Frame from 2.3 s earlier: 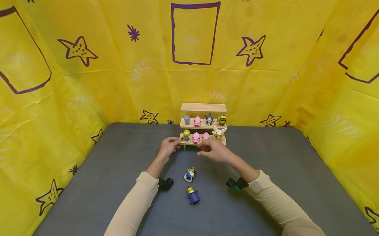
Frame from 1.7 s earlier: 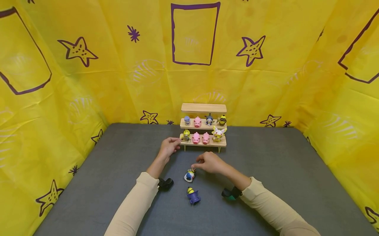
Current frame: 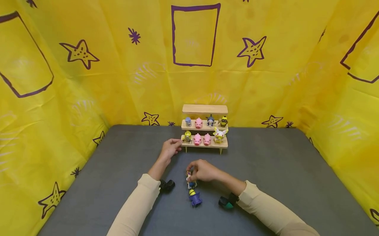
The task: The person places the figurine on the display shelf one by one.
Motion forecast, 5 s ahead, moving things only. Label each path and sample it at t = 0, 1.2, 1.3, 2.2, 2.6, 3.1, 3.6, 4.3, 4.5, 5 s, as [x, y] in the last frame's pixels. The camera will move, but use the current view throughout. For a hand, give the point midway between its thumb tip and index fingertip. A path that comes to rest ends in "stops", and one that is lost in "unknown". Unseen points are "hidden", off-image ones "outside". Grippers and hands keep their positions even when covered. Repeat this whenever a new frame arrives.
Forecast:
crowned minion figurine with white cape: [191, 181] [195, 157] [196, 156] [198, 127] [198, 114] [197, 107] [193, 103] stops
right hand: [185, 178] [191, 159] [192, 157] [194, 127] [195, 115] [194, 106] [189, 102] [188, 105] [188, 105] [191, 100]

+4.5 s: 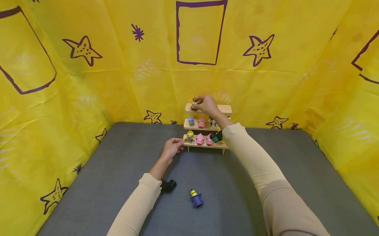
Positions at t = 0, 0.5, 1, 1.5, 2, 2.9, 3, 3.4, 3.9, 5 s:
minion figurine in dark blue cloak: [196, 199] [196, 199] [196, 199] [196, 199] [196, 199] [196, 198] [196, 199] [199, 196] [205, 191] [207, 181]
right hand: [191, 104] [195, 99] [203, 114] [200, 149] [191, 173] [192, 202] [193, 202] [193, 198] [199, 191] [203, 184]

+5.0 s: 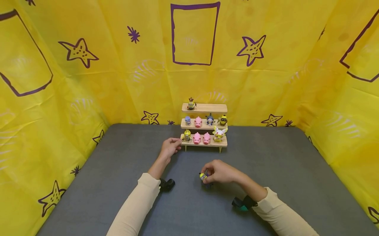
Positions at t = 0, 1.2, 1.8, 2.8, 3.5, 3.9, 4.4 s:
minion figurine in dark blue cloak: [205, 179] [212, 149] [215, 122] [204, 102] [201, 103] stops
right hand: [201, 182] [209, 148] [213, 121] [203, 100] [200, 101] [201, 103] [203, 103]

